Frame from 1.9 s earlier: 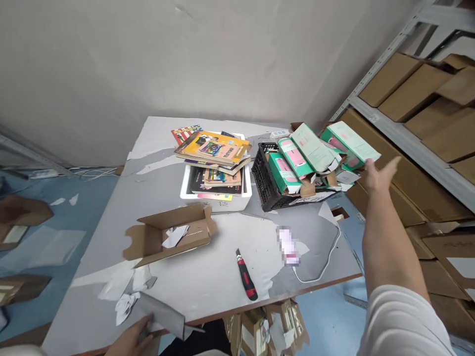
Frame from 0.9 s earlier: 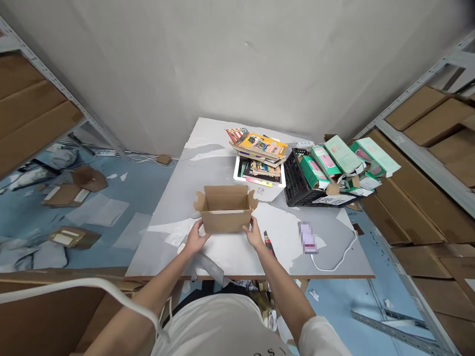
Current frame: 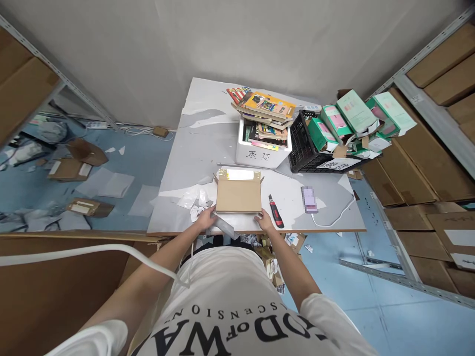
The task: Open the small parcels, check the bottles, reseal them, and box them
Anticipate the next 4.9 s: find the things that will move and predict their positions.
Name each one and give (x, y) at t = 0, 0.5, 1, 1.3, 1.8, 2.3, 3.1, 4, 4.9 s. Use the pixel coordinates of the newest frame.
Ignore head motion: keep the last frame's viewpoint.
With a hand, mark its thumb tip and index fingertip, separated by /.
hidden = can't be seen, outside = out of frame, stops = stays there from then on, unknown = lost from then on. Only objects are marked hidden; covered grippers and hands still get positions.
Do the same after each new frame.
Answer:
red and black utility knife: (275, 213) (275, 213) (275, 213) (274, 206) (236, 196) (237, 196) (292, 198) (281, 212) (281, 212)
left hand: (216, 218)/(219, 206) (224, 203)/(216, 191) (225, 207)/(223, 201) (227, 214)/(233, 208) (228, 214)/(233, 208) (228, 215)/(234, 208) (230, 212)/(234, 208) (201, 210)/(201, 199) (203, 196)/(199, 195)
right hand: (255, 218)/(257, 209) (264, 201)/(265, 203) (268, 204)/(266, 206) (274, 215)/(277, 208) (244, 201)/(229, 196) (243, 201)/(229, 196) (301, 208)/(290, 195) (251, 204)/(266, 192) (252, 203)/(259, 198)

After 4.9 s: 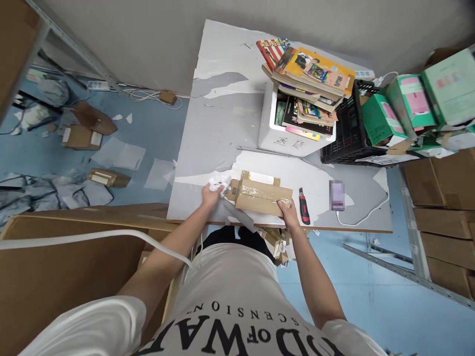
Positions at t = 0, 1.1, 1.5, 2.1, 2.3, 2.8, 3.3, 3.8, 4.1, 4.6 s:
opened brown cardboard box with flaps: (260, 195) (345, 313) (313, 280) (287, 257) (291, 258) hidden hidden hidden hidden hidden
crumpled white paper and plastic wad: (217, 184) (276, 239) (295, 256) hidden hidden hidden hidden hidden hidden hidden
torn white paper scrap: hidden (266, 199) (266, 199) (261, 194) (270, 205) (268, 227) (241, 214) (212, 230) (187, 258) (187, 258)
right hand: (279, 201)/(284, 193) (376, 355)/(364, 338) (329, 303)/(323, 297) (295, 278)/(300, 267) (296, 275)/(299, 262) unknown

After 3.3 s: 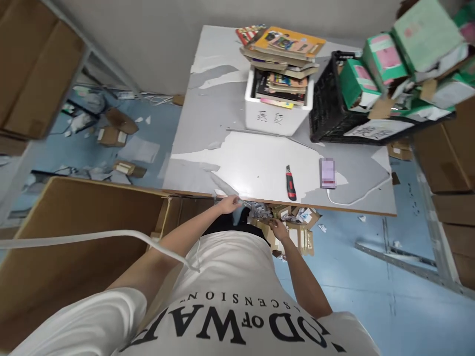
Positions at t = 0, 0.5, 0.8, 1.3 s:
torn white paper scrap: (237, 201) (211, 217) (188, 242) (188, 242)
left hand: (241, 206)/(239, 202) (190, 220)/(189, 214) (157, 243)/(161, 238) (145, 278)/(151, 272)
right hand: (270, 224)/(270, 220) (247, 221)/(246, 216) (209, 216)/(209, 211) (148, 235)/(154, 226)

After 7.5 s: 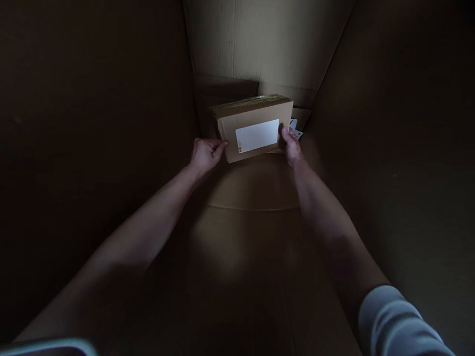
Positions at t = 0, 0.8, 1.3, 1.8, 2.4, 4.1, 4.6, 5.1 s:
taped brown parcel with white label: (254, 130) (281, 174) hidden hidden hidden outside outside outside
left hand: (226, 143)/(220, 154) (224, 199)/(200, 164) unknown
right hand: (282, 128)/(280, 122) (327, 203)/(325, 180) unknown

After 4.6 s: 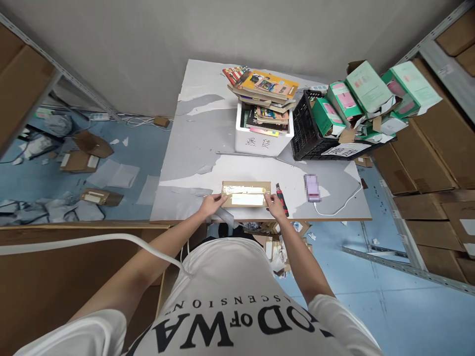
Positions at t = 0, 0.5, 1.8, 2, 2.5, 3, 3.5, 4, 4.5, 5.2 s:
right hand: (266, 195)/(268, 199) (270, 196)/(268, 196) (265, 210)/(265, 205) (258, 217)/(261, 207) (264, 196)/(266, 201) (262, 208)/(264, 200) (263, 199)/(266, 206) (261, 213)/(263, 208) (266, 194)/(269, 199) unknown

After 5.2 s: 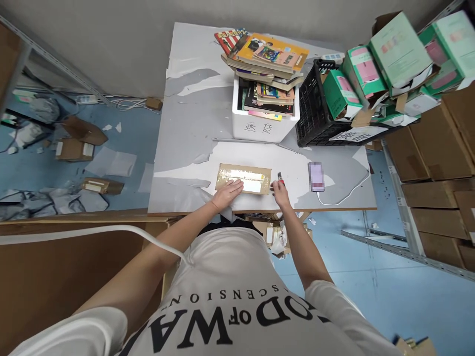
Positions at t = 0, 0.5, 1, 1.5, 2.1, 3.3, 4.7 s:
red and black utility knife: (286, 184) (289, 178) (237, 176) (240, 175) (273, 182) (281, 188) (278, 188)
left hand: (239, 193)/(245, 190) (239, 193)/(245, 188) (238, 192)/(245, 189) (237, 191)/(244, 188) (239, 192)/(245, 189) (239, 192)/(234, 165) (223, 173)/(224, 170)

